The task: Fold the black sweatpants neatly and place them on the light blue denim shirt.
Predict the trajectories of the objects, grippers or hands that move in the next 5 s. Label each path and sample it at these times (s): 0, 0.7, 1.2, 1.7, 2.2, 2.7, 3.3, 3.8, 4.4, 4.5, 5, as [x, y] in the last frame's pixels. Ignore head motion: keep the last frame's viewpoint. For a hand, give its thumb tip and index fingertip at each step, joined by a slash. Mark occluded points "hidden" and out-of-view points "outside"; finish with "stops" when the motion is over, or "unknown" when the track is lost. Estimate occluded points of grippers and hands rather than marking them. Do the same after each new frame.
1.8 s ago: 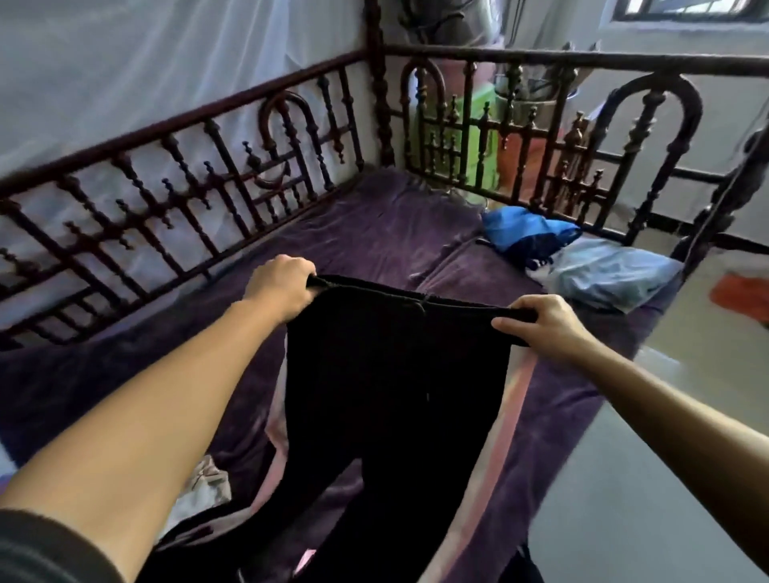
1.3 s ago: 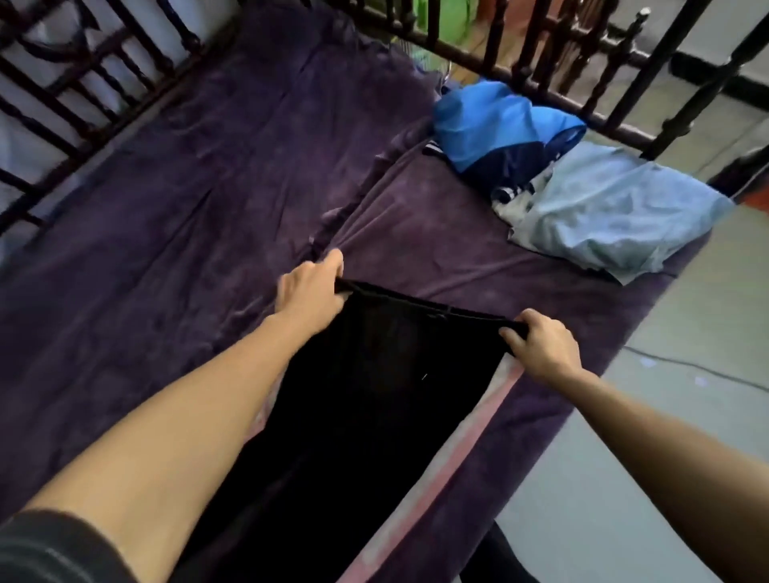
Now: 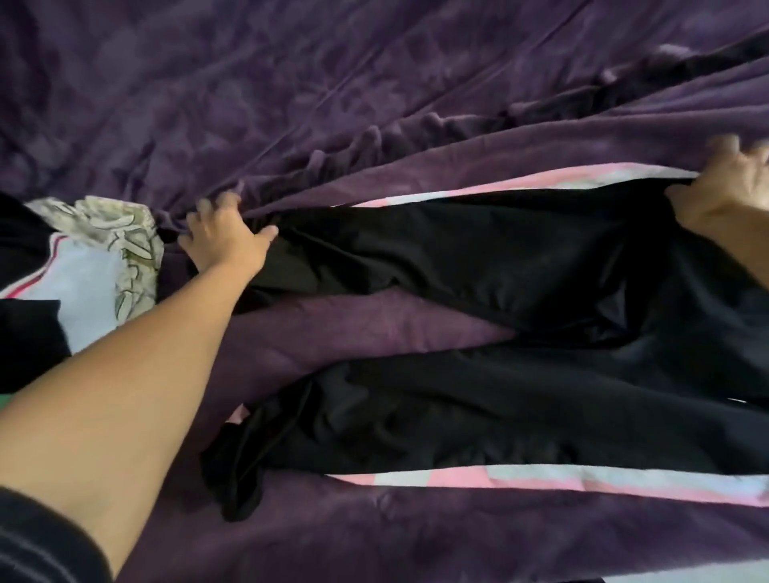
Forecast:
black sweatpants with pink side stripes: [565, 373] [495, 296] [475, 337] [479, 388] [498, 416] [515, 413] [523, 369] [579, 344] [523, 293] [491, 299] [445, 326]
left hand: [270, 226]/[236, 205] [172, 291]/[158, 293] [139, 251]/[142, 255] [273, 473]/[243, 421] [142, 462]/[135, 440] [215, 518]/[222, 496] [563, 503]/[571, 484] [521, 326]/[524, 322] [445, 315]/[437, 303] [404, 376]/[391, 360] [200, 463]/[194, 462]
right hand: [665, 189]/[707, 161] [424, 321]/[416, 291] [393, 348]/[394, 316] [352, 437]/[355, 389] [412, 470]/[422, 425] [580, 507]/[579, 507] outside outside [636, 277]/[620, 252] [571, 312]/[557, 298] [379, 324]/[374, 313]

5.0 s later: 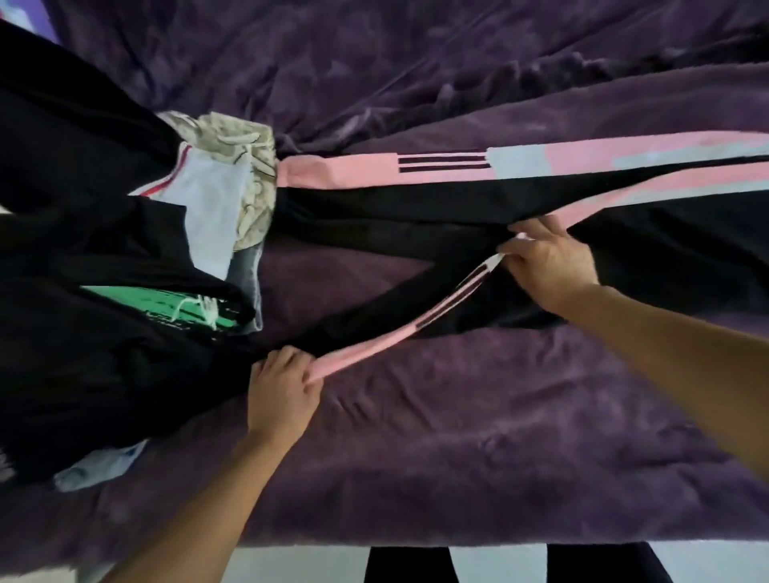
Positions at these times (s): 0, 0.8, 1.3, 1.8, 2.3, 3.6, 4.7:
black sweatpants with pink side stripes: [601, 258] [550, 214] outside outside outside [591, 216] hidden
left hand: [314, 382]/[307, 381] [311, 194]/[280, 179] [547, 144]/[508, 139] [526, 215]/[525, 201] [601, 257]/[596, 228] [486, 182]/[451, 158] outside
right hand: [508, 261]/[501, 251] [454, 235]/[458, 195] [603, 239]/[619, 206] [736, 242]/[747, 209] outside [624, 231]/[672, 194] outside

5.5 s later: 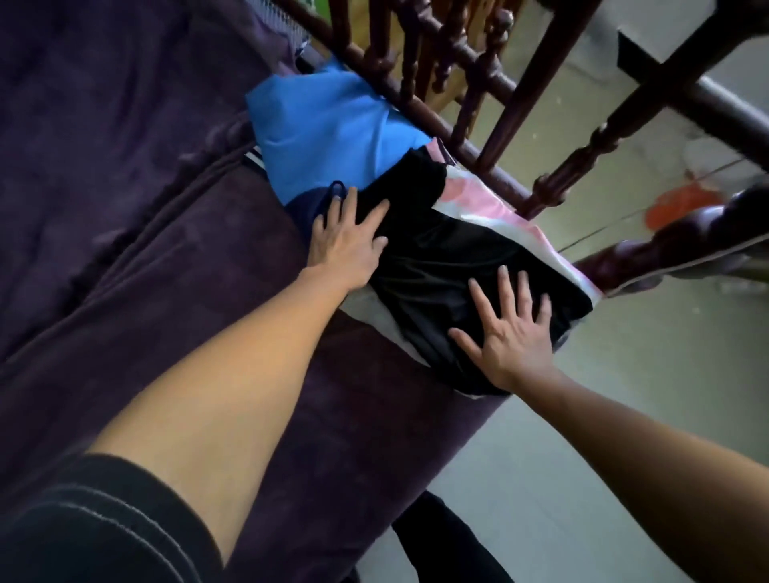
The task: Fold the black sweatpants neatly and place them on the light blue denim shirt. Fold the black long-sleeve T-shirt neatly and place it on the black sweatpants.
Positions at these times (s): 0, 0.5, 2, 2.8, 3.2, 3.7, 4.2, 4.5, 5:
black sweatpants with pink side stripes: [463, 270] [420, 317] stops
left hand: [381, 235]/[382, 198] outside outside unknown
right hand: [453, 327]/[475, 281] [231, 523]/[248, 500] outside unknown

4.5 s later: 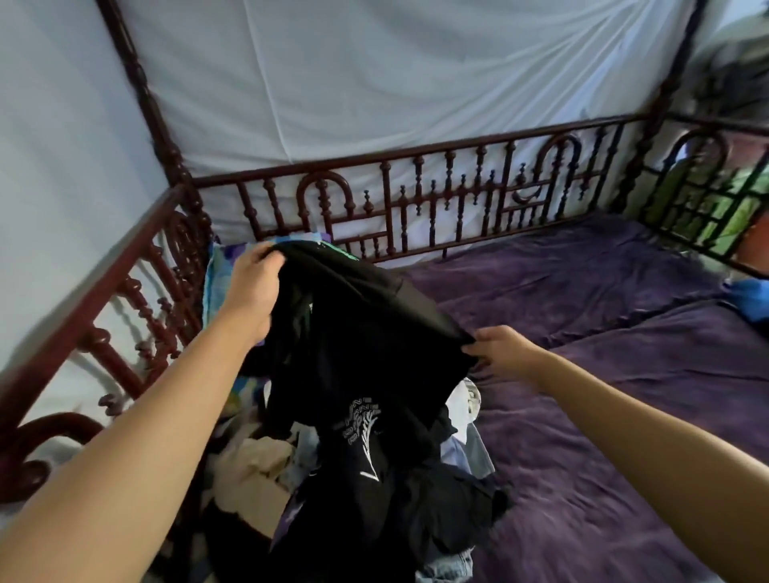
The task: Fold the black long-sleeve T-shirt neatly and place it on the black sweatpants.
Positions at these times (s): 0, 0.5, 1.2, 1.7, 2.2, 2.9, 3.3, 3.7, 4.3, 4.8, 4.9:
black long-sleeve T-shirt with green print: [361, 367] [401, 408] [412, 388] [603, 451] [734, 353] outside [747, 405] [712, 410] [689, 386] [676, 397] [676, 394]
left hand: [284, 253]/[297, 255] [421, 310]/[423, 308] [381, 194]/[397, 185] [460, 245]/[447, 258] [562, 151]/[525, 174] [707, 274]/[700, 279] [730, 297]/[714, 295] [633, 379]/[619, 378] [567, 322]/[561, 324] [555, 359]/[547, 357] [551, 355]/[543, 351]
right hand: [462, 357]/[474, 355] [439, 293]/[440, 278] [476, 382]/[480, 389] [740, 311]/[738, 280] outside outside outside [736, 366]/[727, 364] [659, 321]/[658, 325] [669, 338]/[672, 336] [671, 335]/[672, 331]

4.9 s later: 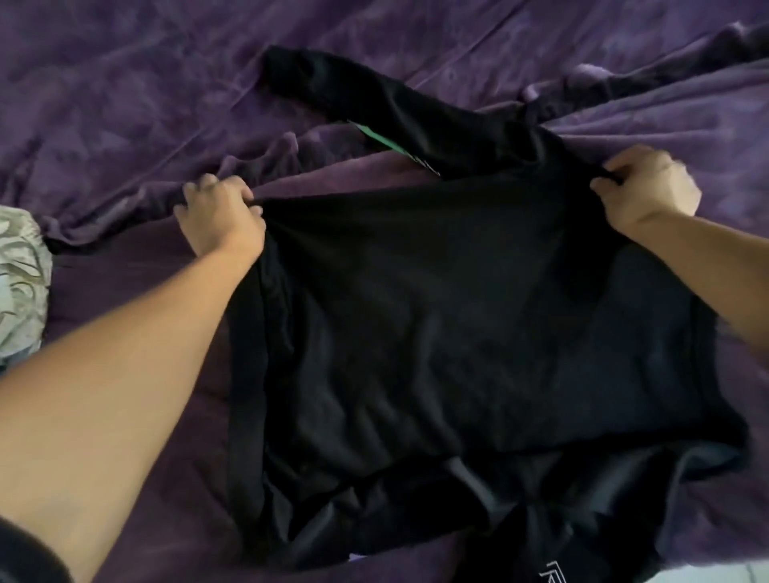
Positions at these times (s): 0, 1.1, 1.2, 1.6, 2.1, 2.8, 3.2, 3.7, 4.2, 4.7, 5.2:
black long-sleeve T-shirt with green print: [475, 343] [481, 412] [482, 429] [503, 466] [488, 401] [478, 371] [470, 369] [457, 346] [456, 352] [461, 385] [468, 395]
left hand: [253, 207]/[242, 192] outside outside outside [386, 568]/[363, 536] [368, 505]/[362, 464] [334, 428]/[337, 419] [310, 208]/[308, 187] [357, 138]/[366, 121] [346, 334]/[320, 328] [322, 278]/[309, 263]
right hand: [594, 182]/[613, 163] [601, 545]/[648, 501] [622, 569]/[667, 526] [700, 562]/[730, 521] [624, 538]/[657, 468] [575, 504]/[554, 482] [595, 425]/[582, 418] [527, 145]/[550, 142] [576, 230]/[591, 223] [564, 325]/[582, 322] [596, 287]/[634, 276]

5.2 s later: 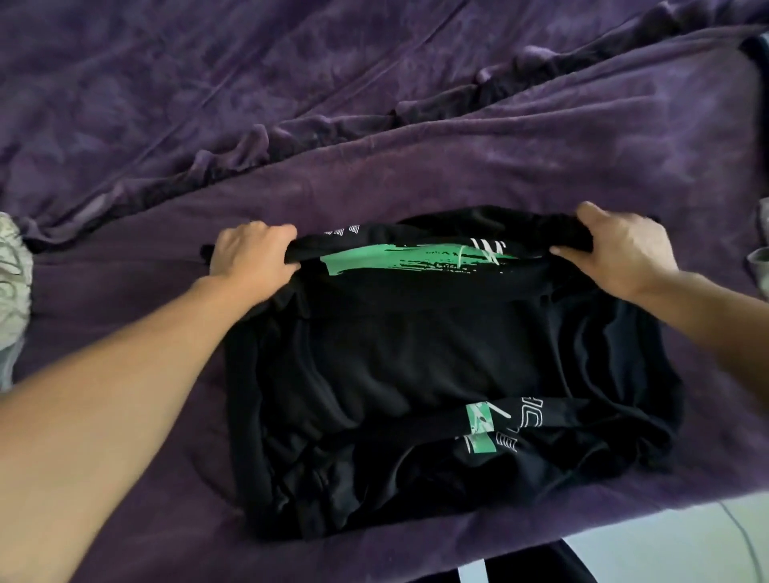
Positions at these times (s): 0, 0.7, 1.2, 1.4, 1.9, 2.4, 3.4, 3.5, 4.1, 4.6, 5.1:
black long-sleeve T-shirt with green print: [445, 361] [465, 429] [476, 440] [411, 444] [398, 429] [296, 495] [318, 439] [321, 435] [462, 525] outside outside
left hand: [297, 257]/[284, 243] [357, 501]/[344, 492] [410, 513]/[407, 466] [373, 517]/[365, 485] [421, 470]/[444, 422] [171, 497]/[190, 479] [280, 403]/[284, 365] [280, 395]/[272, 362] [421, 501]/[397, 454] outside outside
right hand: [556, 247]/[588, 232] [690, 411]/[682, 397] [697, 424]/[726, 385] [520, 480]/[505, 422] [533, 418]/[541, 413] [247, 503]/[304, 450] [326, 456]/[351, 406] [326, 457]/[351, 404] [501, 581]/[532, 506] outside outside

